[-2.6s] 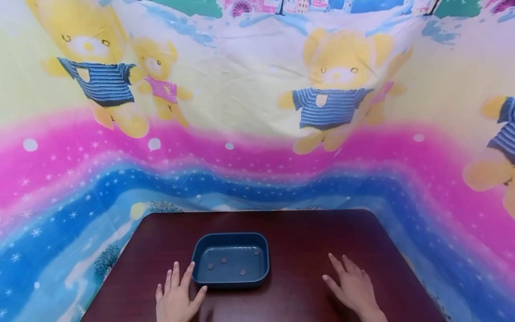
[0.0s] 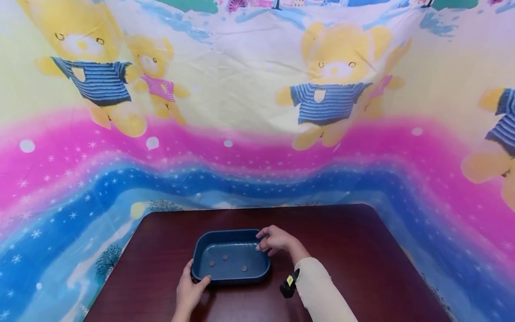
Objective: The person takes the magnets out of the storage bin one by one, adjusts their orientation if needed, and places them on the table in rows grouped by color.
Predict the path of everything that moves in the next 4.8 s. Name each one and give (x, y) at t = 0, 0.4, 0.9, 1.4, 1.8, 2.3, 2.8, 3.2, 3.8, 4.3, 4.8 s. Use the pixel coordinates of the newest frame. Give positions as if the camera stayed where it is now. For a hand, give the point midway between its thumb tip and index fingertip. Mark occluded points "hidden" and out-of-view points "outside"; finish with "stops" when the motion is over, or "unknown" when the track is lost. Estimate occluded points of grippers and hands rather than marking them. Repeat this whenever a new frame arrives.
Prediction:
small round gray magnet: hidden hidden hidden hidden hidden hidden (247, 257) (246, 257) (242, 247) (238, 245) (243, 248)
right hand: (259, 245) (252, 247) (251, 245) (251, 249) (250, 247) (249, 254) (250, 257) (250, 257) (244, 250) (240, 248) (245, 250)

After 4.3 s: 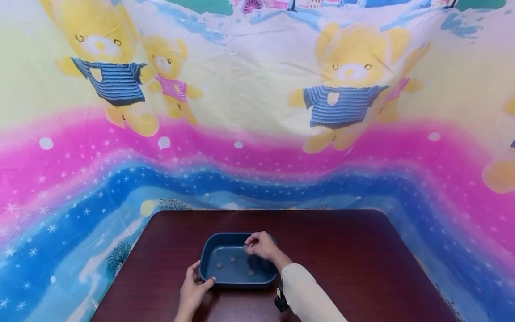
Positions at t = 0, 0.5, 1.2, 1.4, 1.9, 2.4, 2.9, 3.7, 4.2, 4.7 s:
small round gray magnet: (246, 247) (251, 251) (276, 250) (281, 250) (297, 249) (299, 257) (300, 257) hidden hidden hidden
right hand: (248, 250) (253, 253) (277, 253) (283, 252) (300, 252) (302, 259) (305, 257) (295, 251) (282, 248) (265, 246)

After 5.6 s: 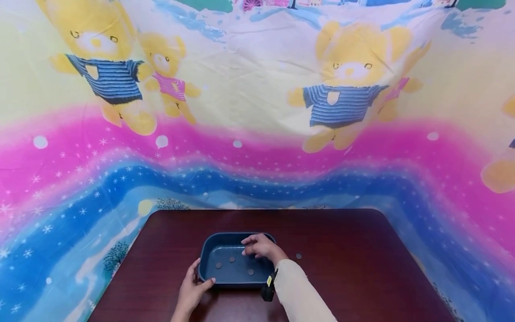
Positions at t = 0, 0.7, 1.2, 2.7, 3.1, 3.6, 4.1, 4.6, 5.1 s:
small round gray magnet: (232, 259) (232, 259) (233, 264) (234, 263) (233, 262) (247, 265) (263, 263) (280, 259) (297, 256)
right hand: (245, 249) (235, 264) (235, 267) (237, 268) (237, 266) (249, 268) (265, 266) (283, 261) (299, 258)

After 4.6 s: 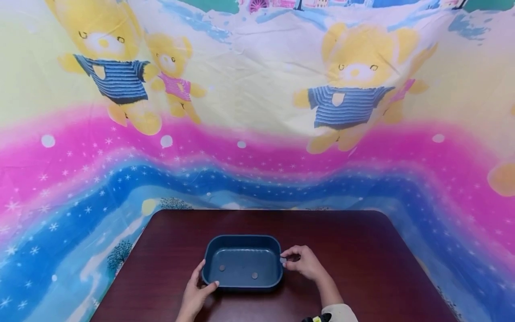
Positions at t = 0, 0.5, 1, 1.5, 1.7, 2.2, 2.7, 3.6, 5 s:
small round gray magnet: (283, 260) (300, 257) (315, 256) (325, 258) (329, 259) (329, 260) (329, 259) hidden (329, 259)
right hand: (286, 262) (302, 259) (317, 257) (328, 261) (331, 262) (333, 261) (334, 260) (313, 251) (257, 247)

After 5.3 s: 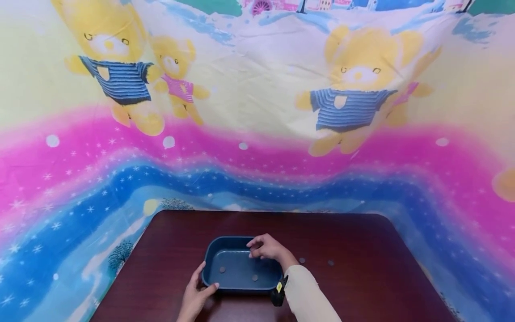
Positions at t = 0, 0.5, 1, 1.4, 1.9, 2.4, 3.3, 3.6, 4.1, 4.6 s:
small round gray magnet: (222, 269) (222, 269) (222, 269) (222, 272) (223, 278) (225, 273) (226, 270) (234, 275) (250, 272) (268, 269)
right hand: (251, 252) (237, 262) (227, 272) (226, 275) (224, 279) (227, 276) (228, 274) (235, 277) (251, 275) (270, 272)

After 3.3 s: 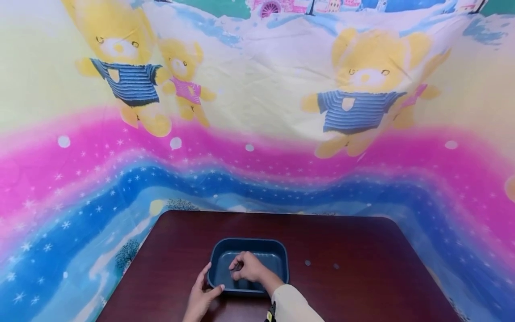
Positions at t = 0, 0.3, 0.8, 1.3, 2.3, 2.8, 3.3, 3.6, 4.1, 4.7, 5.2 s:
small round gray magnet: (232, 272) (239, 277) (255, 273) (274, 271) (304, 281) (309, 287) stops
right hand: (233, 276) (240, 279) (256, 277) (275, 274) (305, 284) (311, 290) (311, 292) (311, 292) (310, 290) (296, 266) (276, 264)

